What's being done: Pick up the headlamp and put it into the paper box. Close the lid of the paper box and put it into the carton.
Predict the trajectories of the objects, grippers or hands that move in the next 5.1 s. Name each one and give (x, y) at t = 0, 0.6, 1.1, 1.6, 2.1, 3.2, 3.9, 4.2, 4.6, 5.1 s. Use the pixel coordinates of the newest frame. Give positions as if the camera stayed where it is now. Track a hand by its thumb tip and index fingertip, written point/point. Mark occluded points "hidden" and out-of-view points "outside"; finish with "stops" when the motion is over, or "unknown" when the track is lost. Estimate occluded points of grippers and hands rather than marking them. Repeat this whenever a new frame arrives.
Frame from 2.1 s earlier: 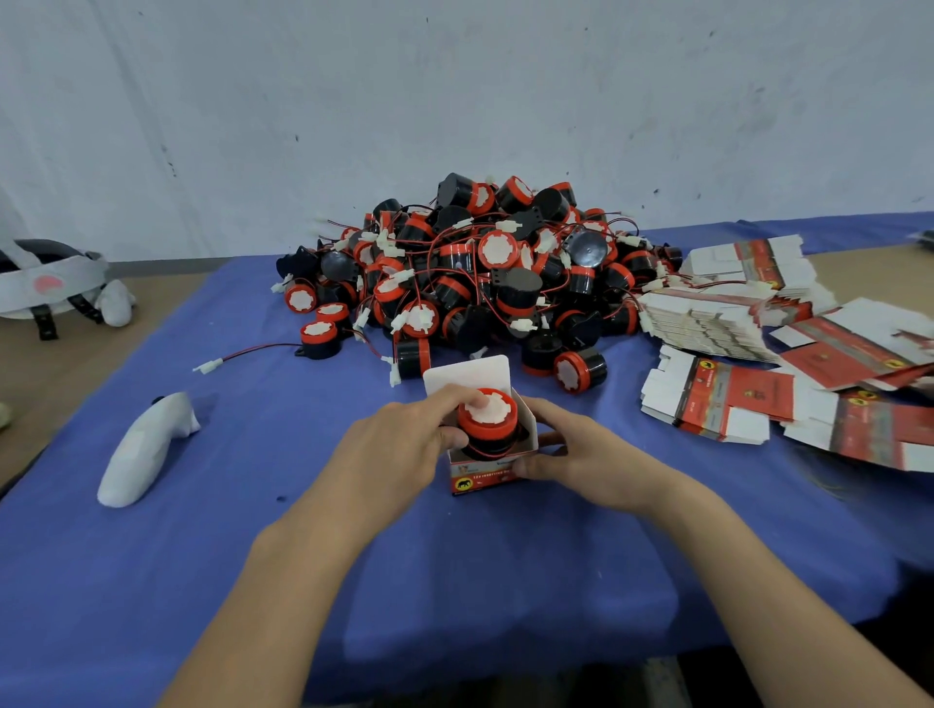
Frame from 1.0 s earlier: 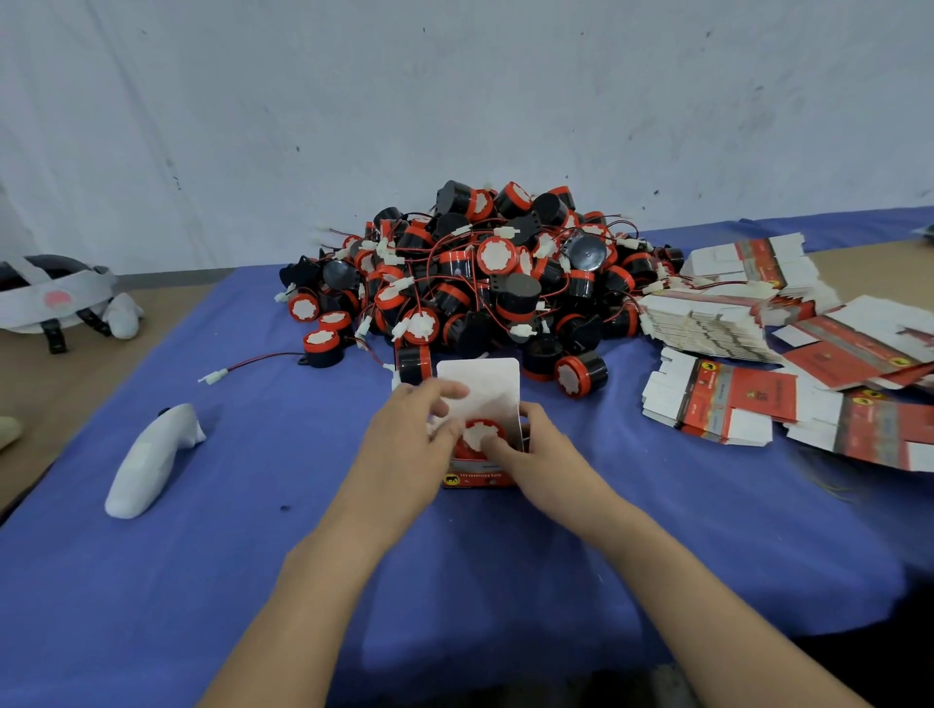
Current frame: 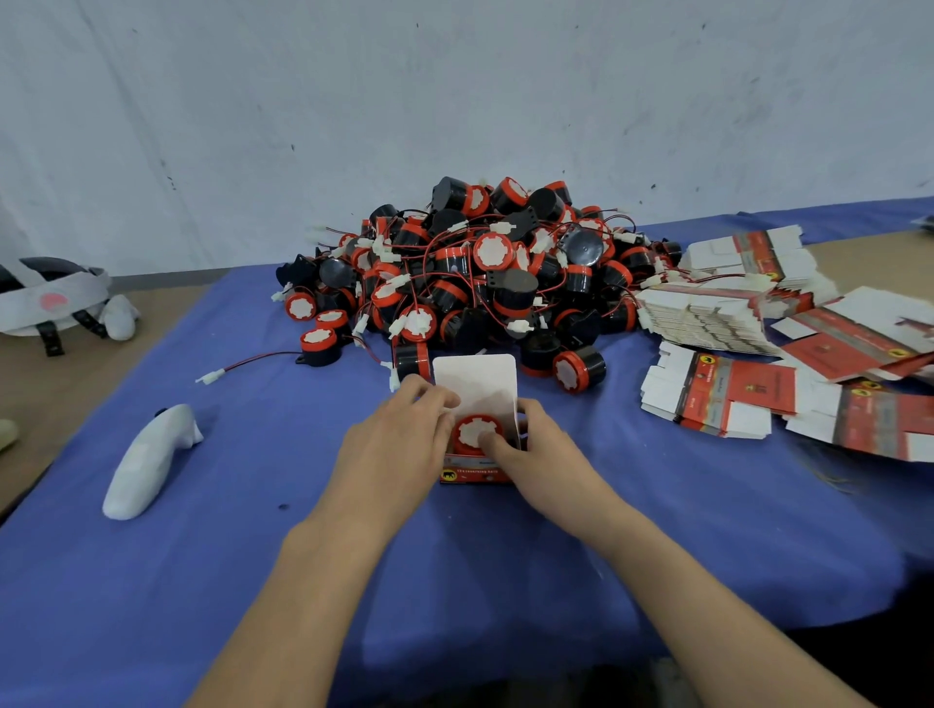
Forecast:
left hand: (449, 406)/(453, 395) (441, 418)/(454, 412) (422, 425)/(430, 425) (428, 436)/(434, 437) (421, 448)/(431, 454) (415, 452)/(423, 465) (432, 413)/(441, 420) (448, 421)/(451, 421) (453, 426)/(458, 416) (443, 435)/(469, 425)
right hand: (480, 429)/(490, 409) (481, 428)/(491, 409) (478, 429)/(490, 409) (480, 428)/(491, 412) (479, 428)/(493, 414) (478, 427)/(490, 412) (516, 403)/(493, 395) (507, 408)/(491, 401) (499, 420)/(490, 402) (499, 422)/(491, 420)

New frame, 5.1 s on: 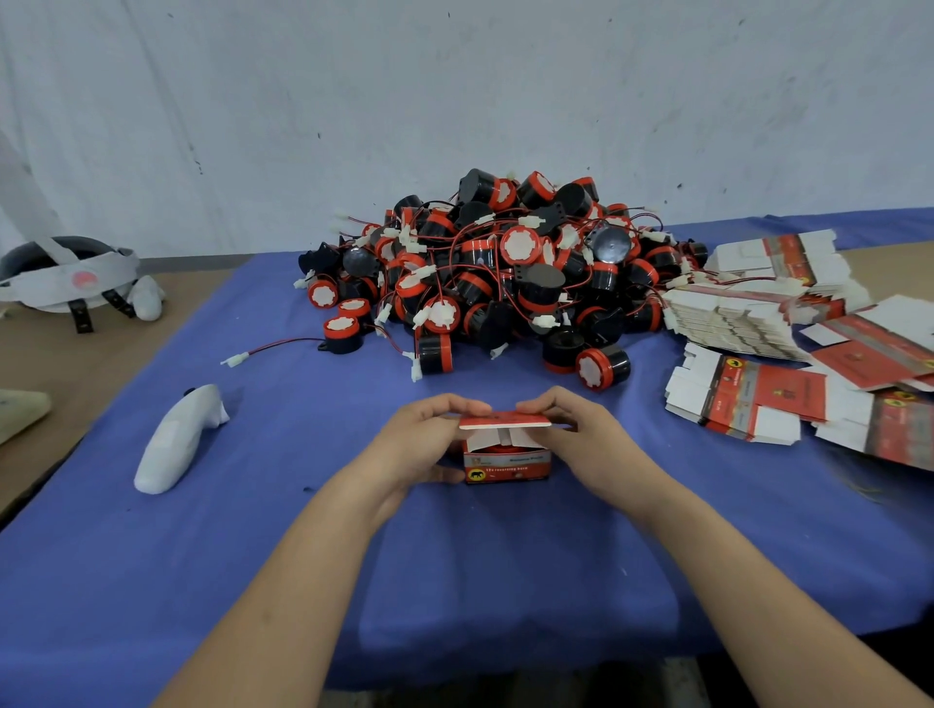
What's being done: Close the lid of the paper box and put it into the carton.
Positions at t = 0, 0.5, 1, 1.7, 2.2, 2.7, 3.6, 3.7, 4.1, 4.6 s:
left hand: (467, 426)/(494, 417) (455, 428)/(496, 417) (493, 430)/(510, 425) (504, 457)/(509, 421) (497, 430)/(489, 421) (490, 445)/(492, 444) (467, 444)/(469, 446) (466, 448)/(475, 445) (466, 455)/(469, 447) (470, 470)/(464, 457)
right hand: (523, 416)/(516, 413) (547, 417)/(518, 412) (516, 435)/(502, 438) (517, 454)/(505, 436) (517, 437)/(501, 420) (518, 467)/(513, 444) (519, 458)/(510, 439) (518, 460)/(507, 441) (517, 461)/(506, 449) (517, 463)/(507, 457)

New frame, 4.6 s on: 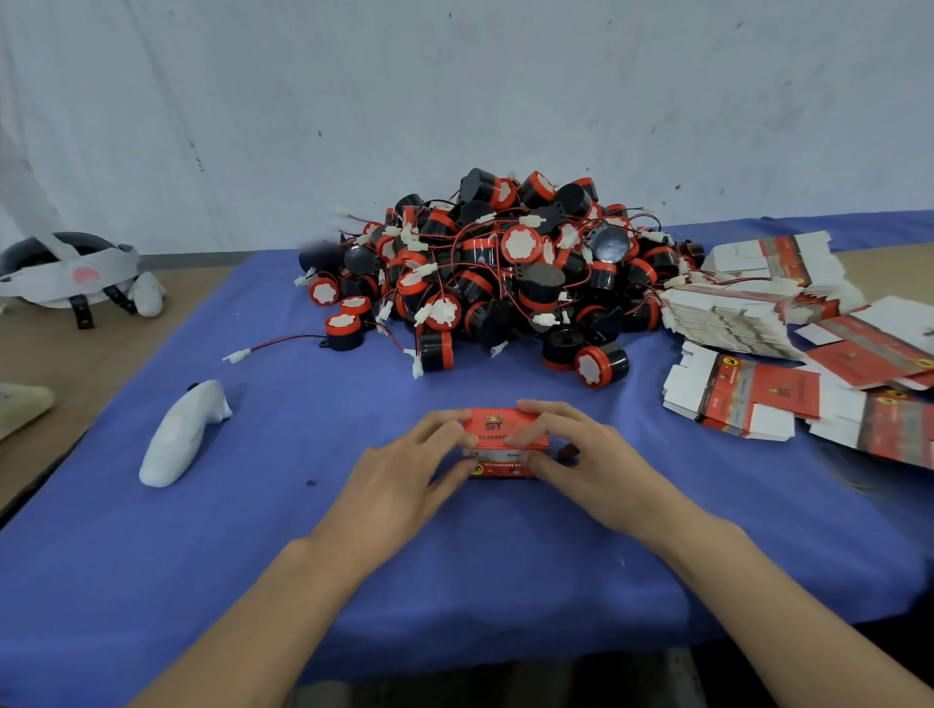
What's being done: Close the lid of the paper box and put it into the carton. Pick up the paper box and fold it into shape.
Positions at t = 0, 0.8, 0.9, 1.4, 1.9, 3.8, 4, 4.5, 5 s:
red and white paper box: (504, 444) (509, 440) (514, 412) (531, 381) (552, 375) hidden hidden hidden hidden
left hand: (472, 464)/(466, 451) (493, 428)/(499, 414) (494, 382)/(500, 382) (498, 348)/(518, 372) (512, 343)/(535, 342) (672, 323)/(711, 350) (521, 370)/(549, 381) (515, 390)/(521, 401) (520, 393)/(522, 407)
right hand: (518, 458)/(509, 451) (523, 426)/(514, 414) (537, 384)/(523, 388) (544, 346)/(531, 366) (582, 340)/(545, 353) (706, 386)/(673, 362) (582, 411)/(573, 378) (640, 378)/(666, 343) (689, 395)/(688, 391)

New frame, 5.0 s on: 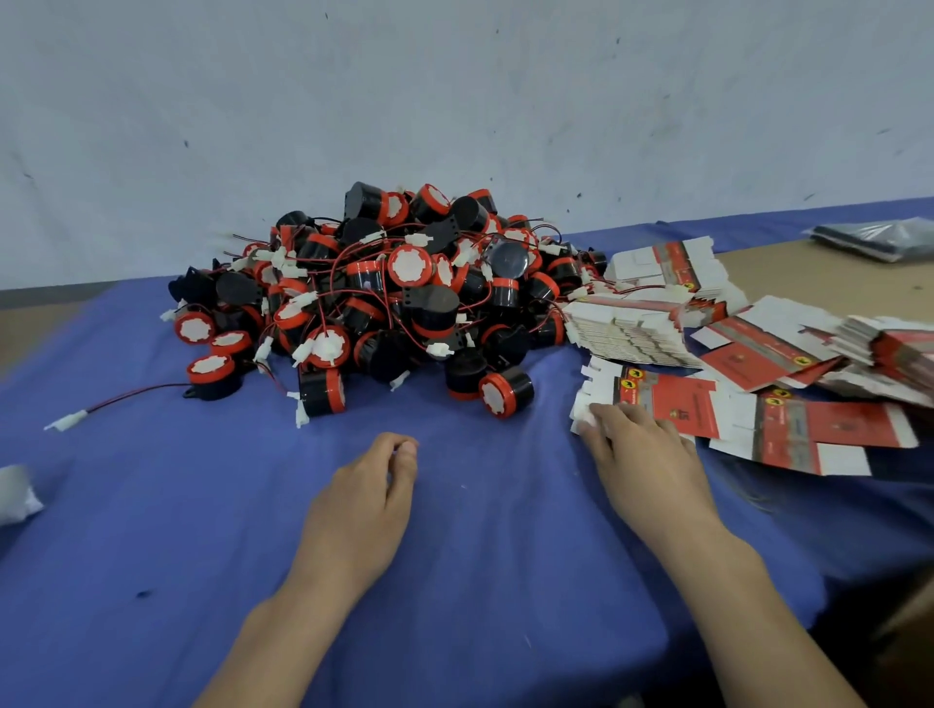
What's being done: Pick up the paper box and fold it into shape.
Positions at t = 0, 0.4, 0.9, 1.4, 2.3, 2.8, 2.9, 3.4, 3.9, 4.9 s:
red and white paper box: (648, 407) (614, 365) (446, 418) (436, 412) (439, 408) (402, 413) (402, 412) (420, 381) (380, 385) (425, 437)
left hand: (407, 443)/(417, 454) (394, 427)/(408, 411) (401, 408)/(411, 403) (421, 447)/(411, 407) (432, 464)/(411, 406) (409, 462)/(376, 370) (410, 458)/(371, 366) (390, 429)/(339, 371) (458, 449)/(329, 357) (427, 448)/(385, 363)
right hand: (592, 420)/(593, 413) (717, 330)/(661, 331) (490, 381)/(485, 390) (443, 396)/(470, 352) (455, 405)/(468, 367) (415, 436)/(415, 365) (412, 436)/(417, 365) (423, 409)/(465, 346) (430, 419)/(420, 362) (453, 412)/(422, 363)

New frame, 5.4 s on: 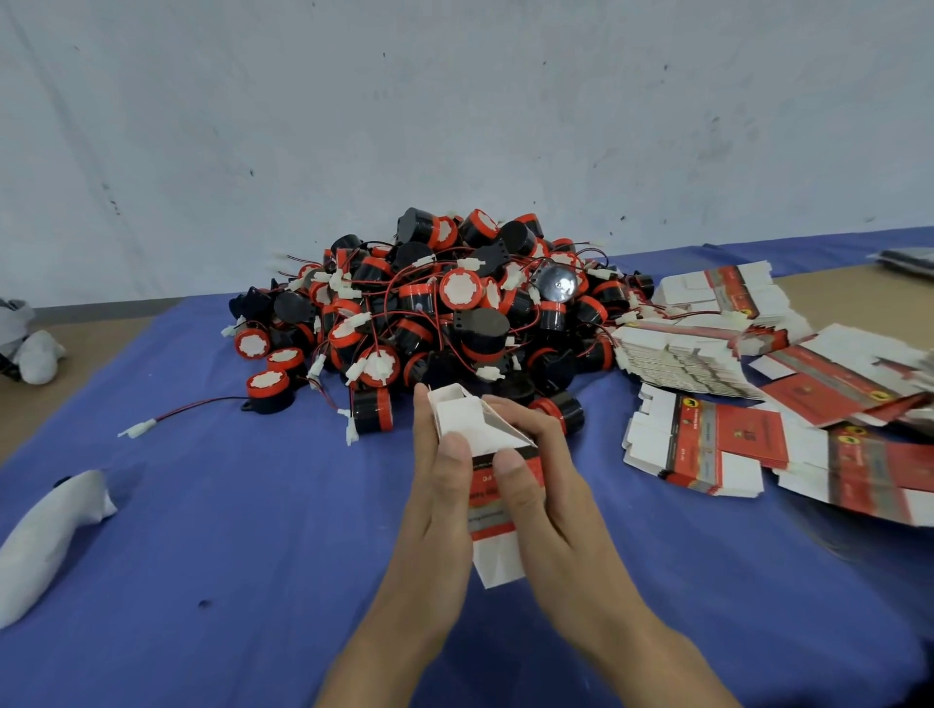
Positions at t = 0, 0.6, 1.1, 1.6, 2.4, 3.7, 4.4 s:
red and white paper box: (485, 474) (483, 486) (471, 489) (461, 507) (487, 496) (500, 496) (481, 503)
left hand: (463, 453)/(464, 396) (458, 464)/(448, 396) (447, 455)/(439, 385) (449, 493)/(454, 452) (477, 499)/(478, 403) (486, 467)/(501, 435) (485, 501)/(484, 435)
right hand: (501, 450)/(485, 404) (502, 450)/(476, 429) (485, 467)/(471, 460) (437, 507)/(452, 432) (491, 488)/(485, 431) (508, 495)/(489, 439) (447, 525)/(468, 419)

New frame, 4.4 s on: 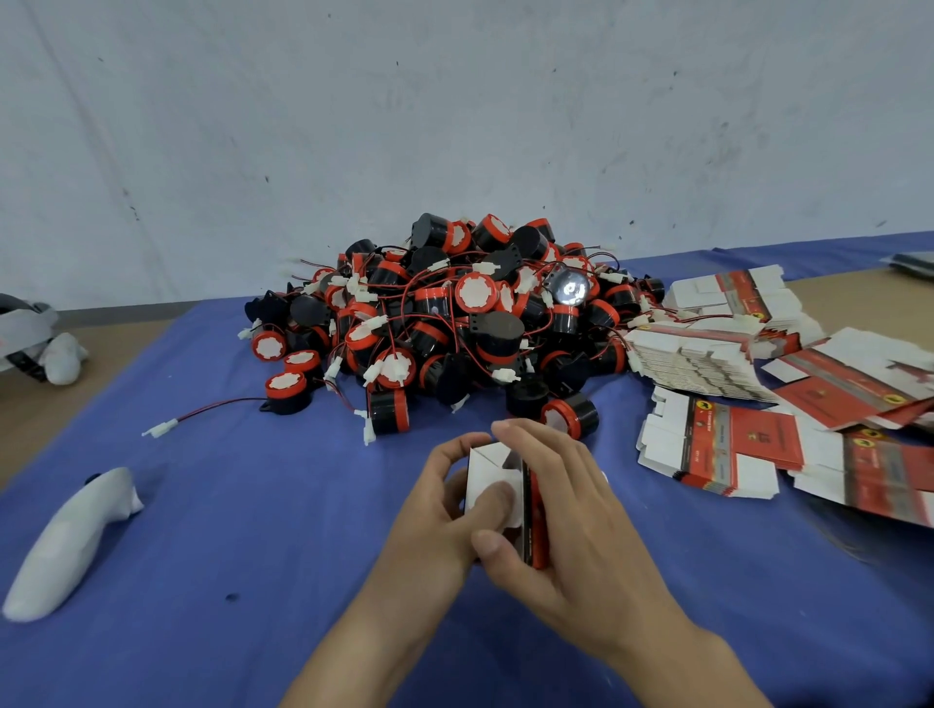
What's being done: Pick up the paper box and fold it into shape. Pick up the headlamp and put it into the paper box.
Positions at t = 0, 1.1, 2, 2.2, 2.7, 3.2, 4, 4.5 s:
red and white paper box: (505, 499) (518, 487) (426, 445) (462, 462) (489, 485) stops
red and black headlamp: (571, 418) (571, 418) (571, 418) (571, 418) (571, 418) (571, 418) (573, 416) (650, 386)
left hand: (510, 496)/(503, 435) (474, 457)/(517, 464) (445, 497)/(490, 488) (466, 550)/(511, 529) (476, 482)/(502, 437) (385, 460)/(417, 426) (439, 460)/(463, 433) (462, 460)/(478, 427)
right hand: (474, 520)/(491, 418) (526, 495)/(530, 392) (502, 494)/(537, 396) (495, 523)/(525, 420) (542, 491)/(547, 414) (554, 439)/(557, 395) (553, 414)/(570, 404) (620, 406)/(634, 352)

